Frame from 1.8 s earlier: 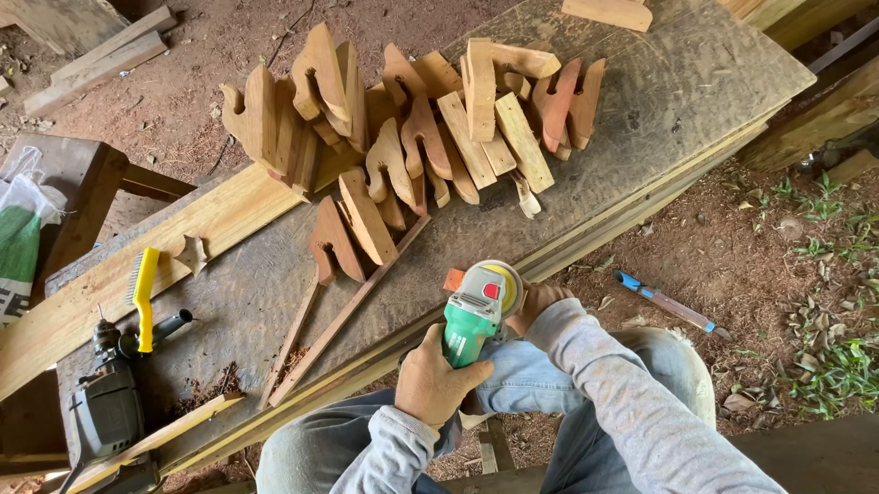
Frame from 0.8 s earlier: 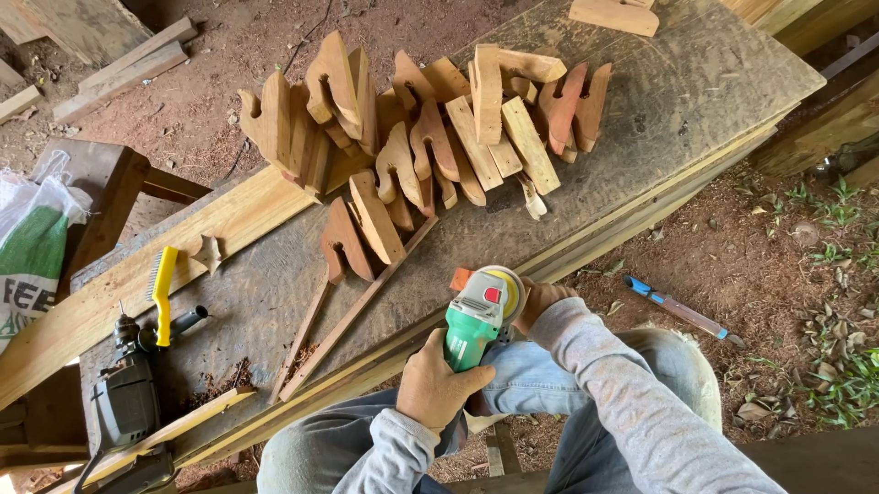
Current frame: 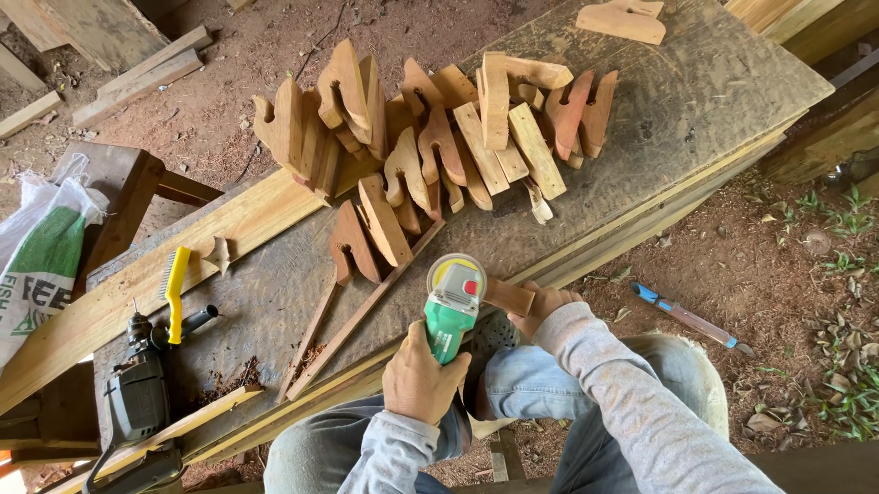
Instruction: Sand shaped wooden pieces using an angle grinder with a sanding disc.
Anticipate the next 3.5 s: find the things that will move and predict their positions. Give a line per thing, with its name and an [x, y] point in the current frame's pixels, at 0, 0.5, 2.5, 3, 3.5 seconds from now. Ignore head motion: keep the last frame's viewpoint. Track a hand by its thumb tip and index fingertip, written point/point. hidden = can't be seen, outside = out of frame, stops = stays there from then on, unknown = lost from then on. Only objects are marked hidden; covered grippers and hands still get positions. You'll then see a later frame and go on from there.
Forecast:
green angle grinder with sanding disc: [450, 307] [483, 316] [375, 306] [371, 281] [392, 303]
reddish notched wooden piece: [501, 294] [469, 283] [509, 304] [541, 283] [651, 388]
left hand: [462, 355]/[428, 334] [496, 373]/[474, 350] [409, 327]/[398, 335] [403, 308]/[397, 313] [412, 326]/[411, 327]
right hand: [516, 314]/[530, 303] [512, 313]/[527, 304] [498, 313]/[462, 270] [590, 270]/[560, 290] [642, 433]/[716, 393]

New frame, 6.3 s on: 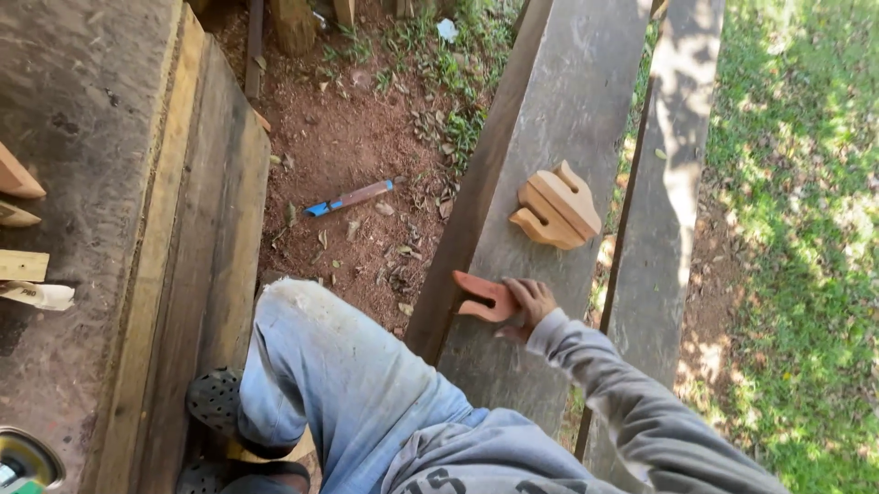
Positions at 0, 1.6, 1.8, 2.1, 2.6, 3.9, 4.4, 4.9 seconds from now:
green angle grinder with sanding disc: hidden hidden outside outside outside outside [77, 426] outside
reddish notched wooden piece: [486, 296] [486, 256] [446, 272] [227, 390] [96, 473] [137, 428] [509, 260] [497, 254]
right hand: [500, 337]/[502, 279] [485, 302]/[508, 246] [465, 310]/[472, 252] [338, 343]/[324, 266] [283, 357]/[237, 293] [298, 376]/[263, 293] [508, 285]/[525, 246] [500, 267]/[517, 236]

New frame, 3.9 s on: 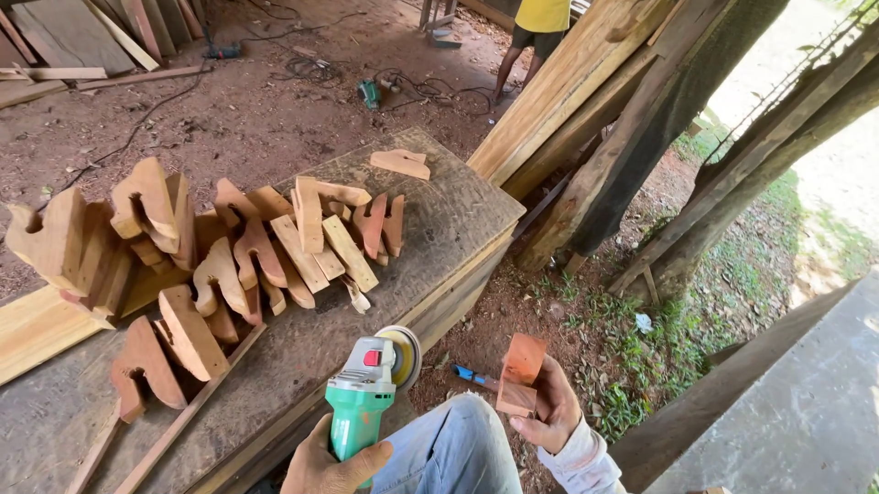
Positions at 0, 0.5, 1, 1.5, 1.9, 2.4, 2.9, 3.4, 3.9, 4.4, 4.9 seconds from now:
green angle grinder with sanding disc: [364, 391] [303, 340] [292, 372] [270, 432] [200, 464] outside [276, 422] [314, 400] [306, 400] [345, 401] [352, 398]
reddish notched wooden piece: [521, 375] [689, 485] [668, 473] outside hidden hidden hidden hidden hidden hidden hidden
pale yellow notched wooden piece: [349, 252] [349, 252] [349, 252] [349, 252] [347, 258] [343, 385] [333, 384] [348, 381] [344, 388] [342, 380] [322, 383]
left hand: [381, 451]/[369, 424] [347, 431]/[354, 432] unknown
right hand: [517, 424]/[528, 354] outside/[699, 489] [652, 489]/[683, 475] [444, 384]/[452, 344] [361, 300]/[372, 277] [386, 383]/[374, 364] [361, 397]/[362, 376] [365, 405]/[363, 376] [364, 412]/[361, 382] stops

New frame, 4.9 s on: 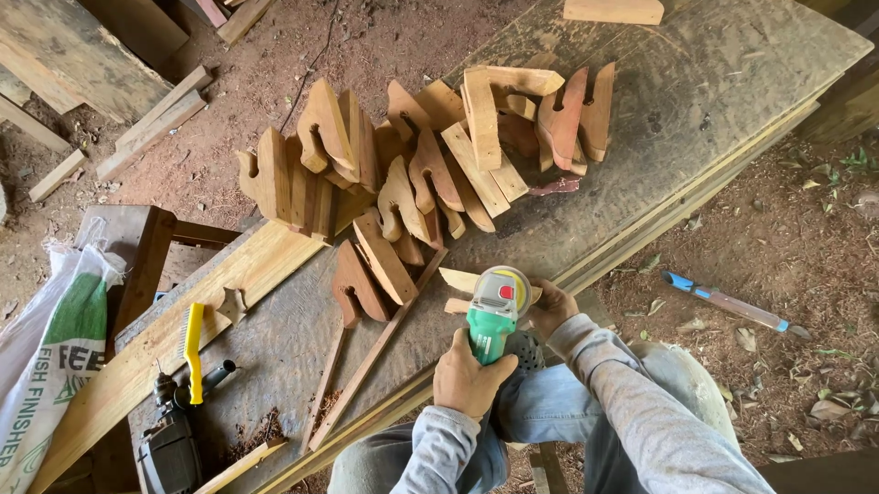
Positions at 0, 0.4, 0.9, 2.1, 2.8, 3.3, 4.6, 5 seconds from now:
green angle grinder with sanding disc: [494, 313] [502, 312] [458, 311] [491, 316] [451, 317] [430, 320] [431, 320] [445, 317]
pale yellow notched wooden piece: [474, 285] [472, 284] [501, 294] [464, 287] [497, 287] [485, 290] [488, 293] [495, 294]
left hand: [510, 360]/[474, 339] [519, 361]/[480, 337] [481, 355]/[447, 343] [509, 363]/[476, 355] [475, 360]/[440, 347] [459, 356]/[428, 351] [453, 364]/[423, 351] [468, 362]/[435, 349]
right hand: [517, 309]/[516, 285] [530, 288]/[525, 273] [520, 312]/[516, 283] [530, 285]/[523, 269] [517, 307]/[511, 279] [510, 306]/[513, 276] [509, 319]/[511, 282] [509, 319]/[509, 283]

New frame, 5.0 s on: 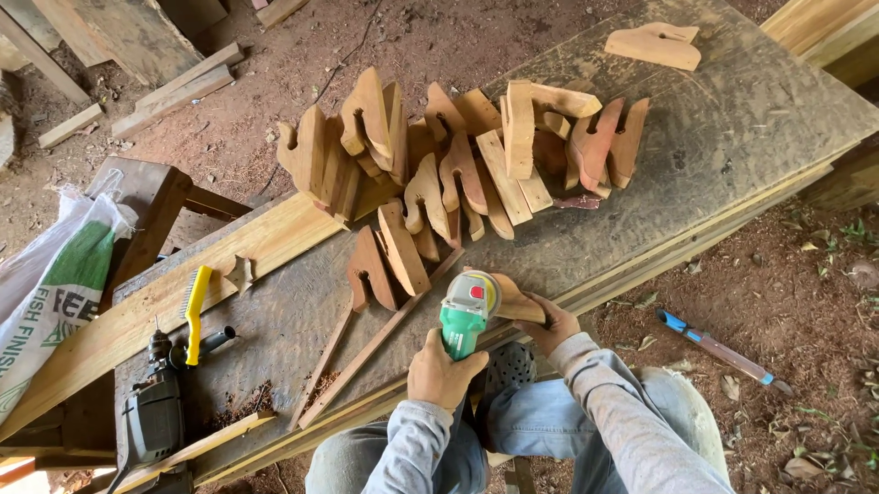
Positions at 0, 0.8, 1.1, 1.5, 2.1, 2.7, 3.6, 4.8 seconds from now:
green angle grinder with sanding disc: [466, 313] [505, 316] [510, 319] [455, 301] [479, 303] [452, 310] [500, 316] [429, 307]
pale yellow notched wooden piece: [512, 301] [477, 291] [477, 290] [506, 299] [516, 303] [504, 297] [474, 290] [518, 316]
left hand: [482, 357]/[450, 342] [515, 363]/[480, 343] [520, 365]/[485, 347] [479, 342]/[445, 337] [500, 346]/[467, 336] [478, 351]/[443, 345] [513, 361]/[476, 340] [466, 343]/[440, 343]
right hand: [519, 328]/[523, 295] [521, 327]/[518, 301] [525, 319]/[522, 298] [518, 323]/[523, 290] [514, 324]/[521, 291] [512, 322]/[519, 290] [521, 323]/[518, 296] [547, 339]/[552, 309]

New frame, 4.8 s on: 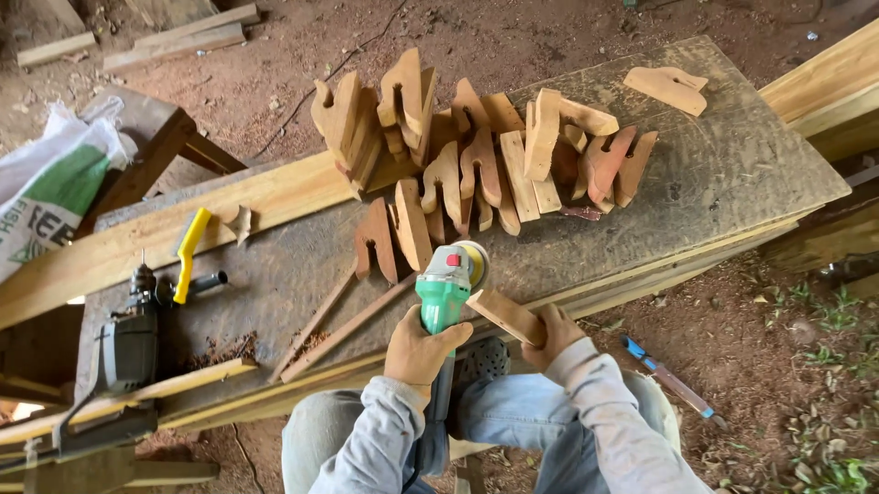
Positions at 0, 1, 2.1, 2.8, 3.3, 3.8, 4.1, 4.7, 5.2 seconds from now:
green angle grinder with sanding disc: [445, 285] [495, 310] [470, 299] [480, 301] [481, 304] [481, 300] [482, 304] [496, 315] [485, 307]
pale yellow notched wooden piece: [505, 317] [542, 314] [531, 306] [534, 309] [535, 309] [535, 308] [537, 309] [547, 310] [538, 305]
left hand: [478, 324]/[447, 323] [508, 364]/[477, 337] [481, 349]/[451, 329] [492, 347]/[460, 326] [491, 350]/[461, 327] [494, 347]/[461, 329] [493, 350]/[460, 330] [506, 369]/[476, 339] [494, 357]/[463, 331]
right hand: [529, 342]/[539, 315] [543, 331]/[555, 306] [546, 335]/[560, 311] [545, 334]/[559, 313] [545, 335]/[561, 313] [544, 335]/[560, 311] stops

